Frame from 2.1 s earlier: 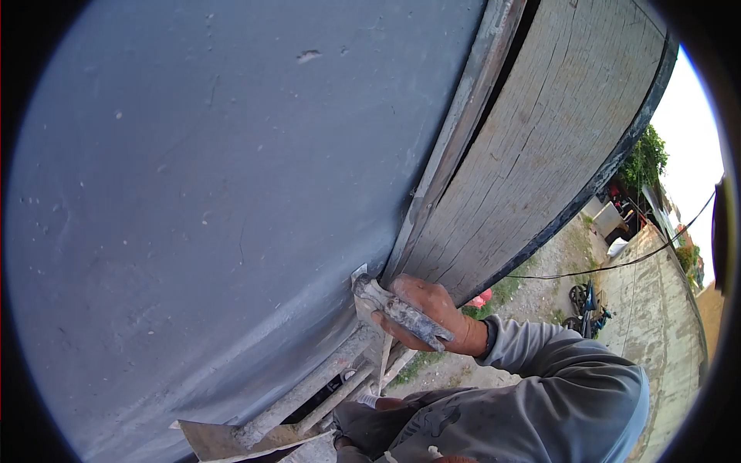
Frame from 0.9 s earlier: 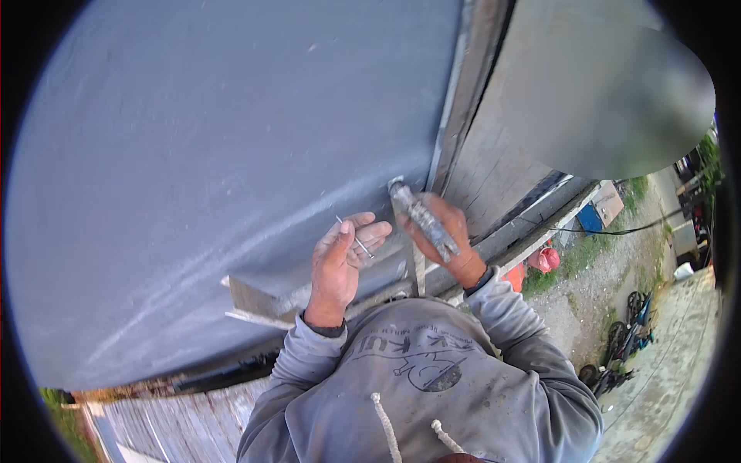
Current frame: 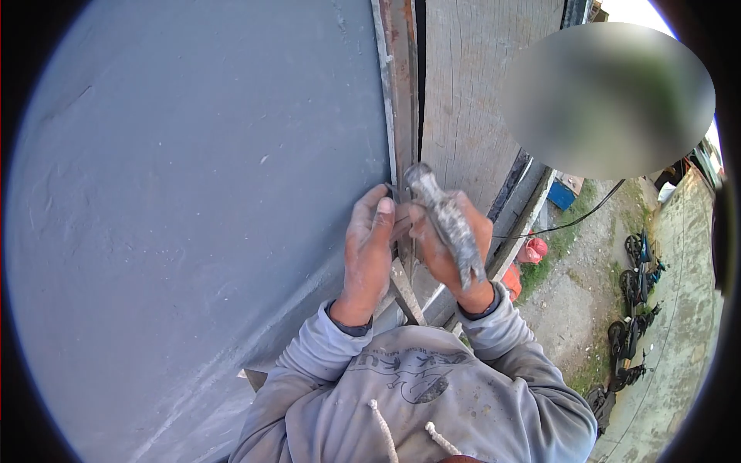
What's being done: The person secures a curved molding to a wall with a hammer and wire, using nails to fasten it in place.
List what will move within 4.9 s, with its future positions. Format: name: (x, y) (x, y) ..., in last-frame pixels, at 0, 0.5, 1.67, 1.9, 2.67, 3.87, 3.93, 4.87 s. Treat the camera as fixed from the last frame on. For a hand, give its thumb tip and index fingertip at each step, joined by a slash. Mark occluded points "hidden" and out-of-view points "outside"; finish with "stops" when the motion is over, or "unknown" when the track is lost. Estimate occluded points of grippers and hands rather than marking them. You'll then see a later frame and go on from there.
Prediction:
claw hammer: (448, 229) (446, 180) (479, 247) (500, 231) (494, 241) (479, 225) (491, 228) (484, 186)
left hand: (385, 204)/(385, 188) (389, 168)/(392, 146) (389, 162)/(393, 152) (389, 160)/(393, 149) (388, 171)/(398, 158) (381, 172)/(398, 156) (380, 170)/(397, 155) (384, 161)/(389, 153)
right hand: (413, 214)/(427, 207) (407, 162)/(415, 157) (472, 283)/(444, 254) (491, 253)/(460, 241) (521, 279)/(475, 238) (472, 259)/(454, 225) (490, 250)/(463, 229) (491, 230)/(475, 222)

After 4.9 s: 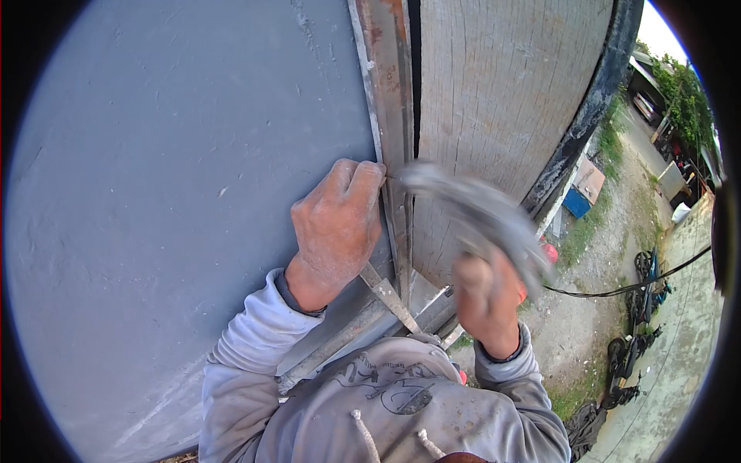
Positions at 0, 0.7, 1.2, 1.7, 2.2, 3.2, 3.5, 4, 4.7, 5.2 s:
claw hammer: (480, 229) (519, 216) (479, 209) (489, 212) (516, 233) (459, 215) (589, 329) (451, 217) (459, 223) (438, 218)
steel nail: (388, 177) (389, 169) (387, 173) (389, 173) (371, 177) stops
left hand: (370, 184)/(376, 176) (366, 186)/(373, 175) (366, 188)/(375, 178) (371, 184)/(376, 176) (376, 164)/(419, 170) (376, 166)/(411, 162) (376, 166)/(413, 164) (375, 165)/(413, 164) (369, 197)/(403, 209) (398, 277)/(400, 268)
right hand: (478, 289)/(466, 266) (525, 253)/(485, 252) (483, 247)/(471, 230) (504, 250)/(480, 246) (518, 278)/(481, 245) (494, 278)/(481, 246) (553, 343)/(526, 290) (438, 277)/(452, 235) (452, 273)/(453, 251) (440, 262)/(443, 246)

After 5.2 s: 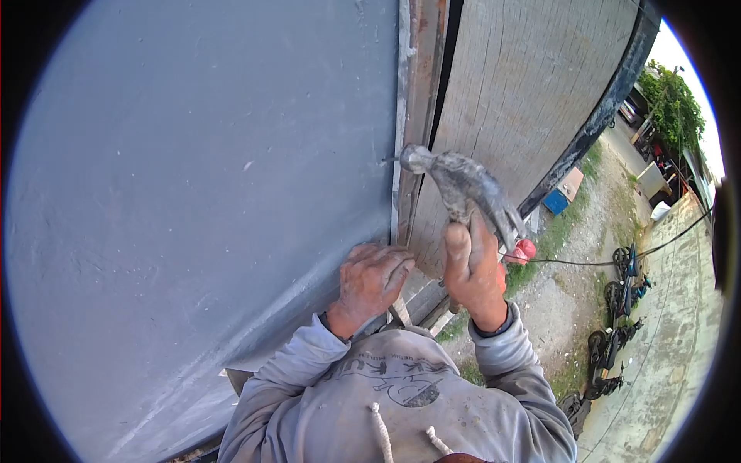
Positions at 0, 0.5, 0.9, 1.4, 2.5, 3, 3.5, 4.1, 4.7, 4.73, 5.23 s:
claw hammer: (460, 203) (458, 201) (480, 211) (493, 265) (605, 347) (604, 257) (442, 295) hidden hidden hidden hidden
left hand: (406, 265)/(407, 255) (399, 266)/(405, 253) (400, 265)/(405, 255) (395, 271)/(399, 258) (331, 458)/(364, 447) (361, 395)/(395, 369) (392, 376)/(425, 321) (319, 431)/(399, 426) unknown
right hand: (469, 242)/(459, 230) (470, 248)/(456, 238) (456, 249)/(449, 234) (448, 297)/(444, 286) unknown

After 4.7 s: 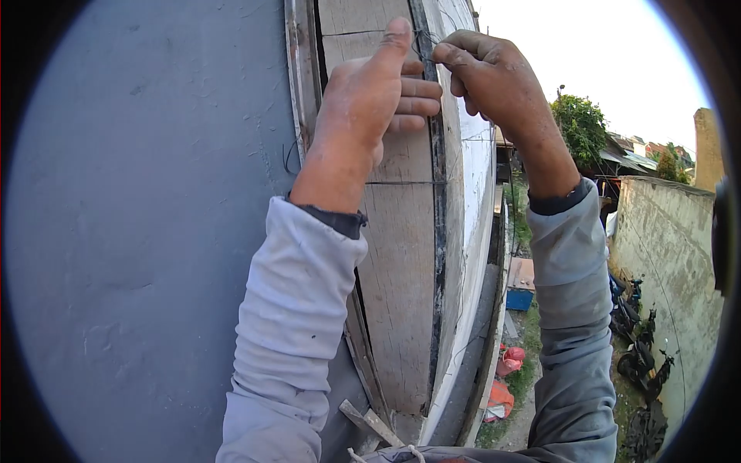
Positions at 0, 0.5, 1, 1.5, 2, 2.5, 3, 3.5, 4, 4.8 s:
thin tie wire: (430, 38) (374, 23) (356, 200) (348, 327) (336, 351) (341, 338) stops
left hand: (406, 37)/(417, 73) (360, 56)/(342, 65) (293, 269)/(301, 264) (342, 361)/(335, 350) (341, 366)/(336, 359) (344, 366)/(339, 356) (343, 368)/(340, 359) (347, 371)/(341, 356) (348, 366)/(334, 341) (342, 359)/(343, 332)
right hand: (443, 48)/(442, 50) outside (505, 235)/(494, 224) (365, 334)/(363, 325) (352, 358)/(352, 348) (359, 350)/(361, 345) (356, 329)/(362, 324) (355, 351)/(355, 344) (366, 353)/(354, 332) (364, 356)/(354, 338)

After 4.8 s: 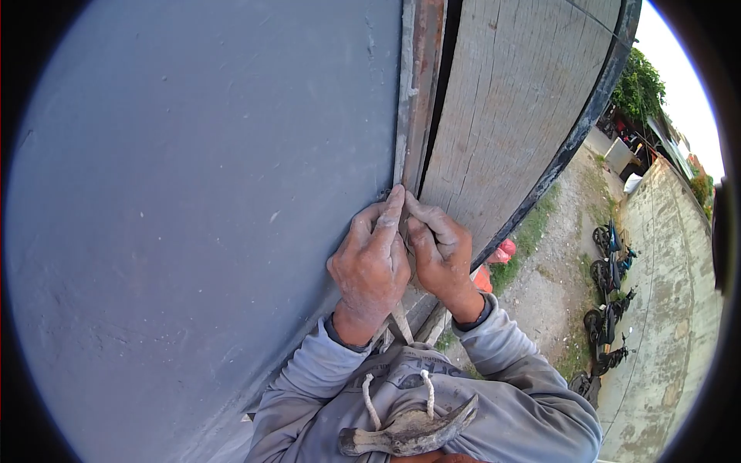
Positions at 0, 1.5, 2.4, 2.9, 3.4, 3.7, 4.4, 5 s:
thin tie wire: (387, 194) (392, 200) (437, 233) (497, 246) (509, 207) (513, 204) (525, 195) (532, 187)
left hand: (386, 228)/(397, 189) (395, 227)/(393, 229) (398, 209)/(390, 214) (486, 243)/(485, 226) (495, 246)/(491, 242) (515, 244)/(507, 240) (534, 225)/(535, 224) (541, 217)/(543, 213)
right hand: (415, 227)/(408, 199) (407, 195)/(417, 199) (466, 270)/(465, 256) (571, 225)/(569, 211) (534, 155)/(540, 146) (535, 154)/(537, 145) (551, 170)/(556, 164) (544, 165)/(546, 172)

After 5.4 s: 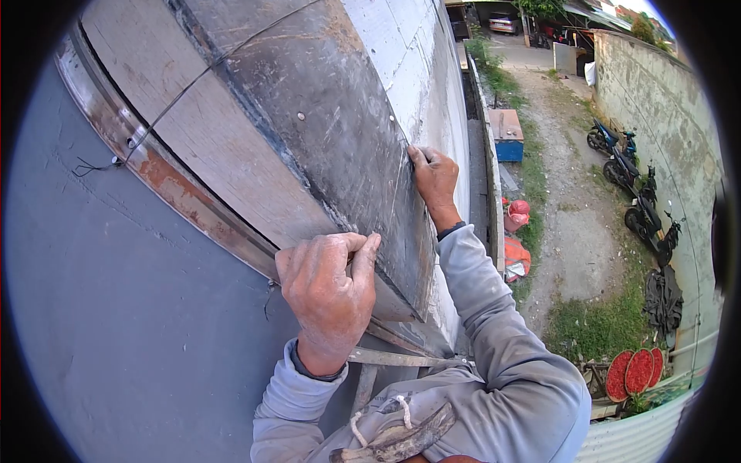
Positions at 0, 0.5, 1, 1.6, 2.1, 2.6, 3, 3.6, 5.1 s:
thin tie wire: (393, 206) (405, 153) (414, 148) hidden hidden hidden (440, 207) (428, 221) (430, 213)
left hand: (371, 242)/(362, 247) (410, 226)/(403, 187) (393, 180)/(393, 171) (406, 169)/(404, 170) (411, 169)/(407, 168) (415, 165)/(409, 167) (412, 166)/(409, 170) (408, 166)/(403, 167) (405, 166)/(401, 164)
right hand: (412, 150)/(416, 153) (417, 149)/(414, 145) (421, 144)/(413, 145) (411, 149)/(412, 146) (408, 150)/(417, 149) (414, 155)/(412, 156) (411, 156)/(418, 153) (411, 155)/(418, 156) (423, 175)/(417, 182)

